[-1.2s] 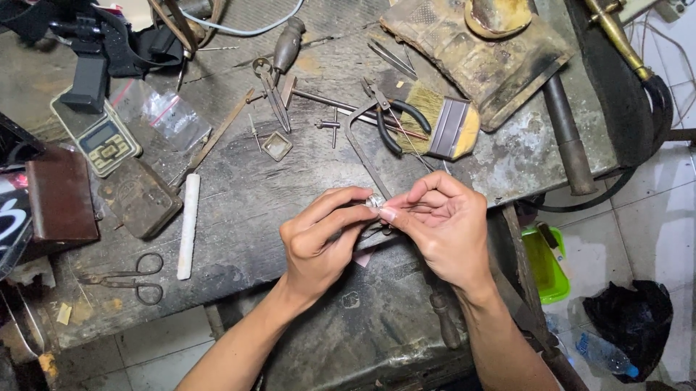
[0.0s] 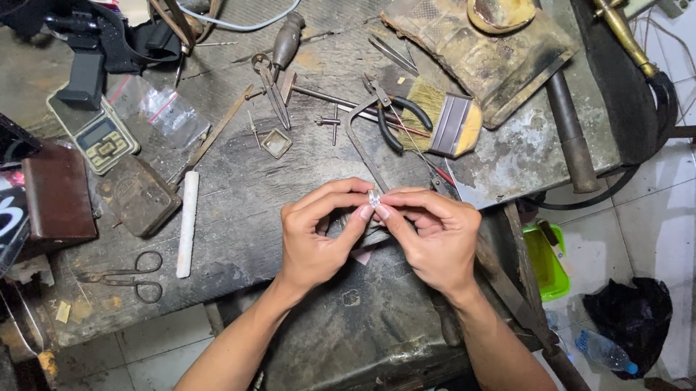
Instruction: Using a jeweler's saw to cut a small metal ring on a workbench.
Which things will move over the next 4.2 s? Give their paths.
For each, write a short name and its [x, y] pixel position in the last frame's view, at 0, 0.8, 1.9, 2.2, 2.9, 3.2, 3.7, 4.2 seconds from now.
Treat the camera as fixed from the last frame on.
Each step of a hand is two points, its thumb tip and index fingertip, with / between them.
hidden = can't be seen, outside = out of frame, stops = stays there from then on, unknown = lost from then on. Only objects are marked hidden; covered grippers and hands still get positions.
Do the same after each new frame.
small silver ring: [374, 199] [374, 201] [377, 207] [377, 211] [372, 217] [369, 219] [367, 222] [364, 227]
left hand: [372, 204]/[372, 204] [369, 209]/[364, 218] [376, 213]/[372, 209] [377, 220]/[373, 216] [374, 225]/[369, 223] [373, 228]/[367, 226] [373, 228]/[357, 215] [374, 234]/[356, 216]
right hand: [378, 210]/[383, 200] [376, 210]/[383, 211] [385, 216]/[388, 203] [384, 223]/[390, 209] [383, 226]/[387, 211] [383, 226]/[386, 213] [382, 224]/[382, 217] [383, 224]/[378, 219]

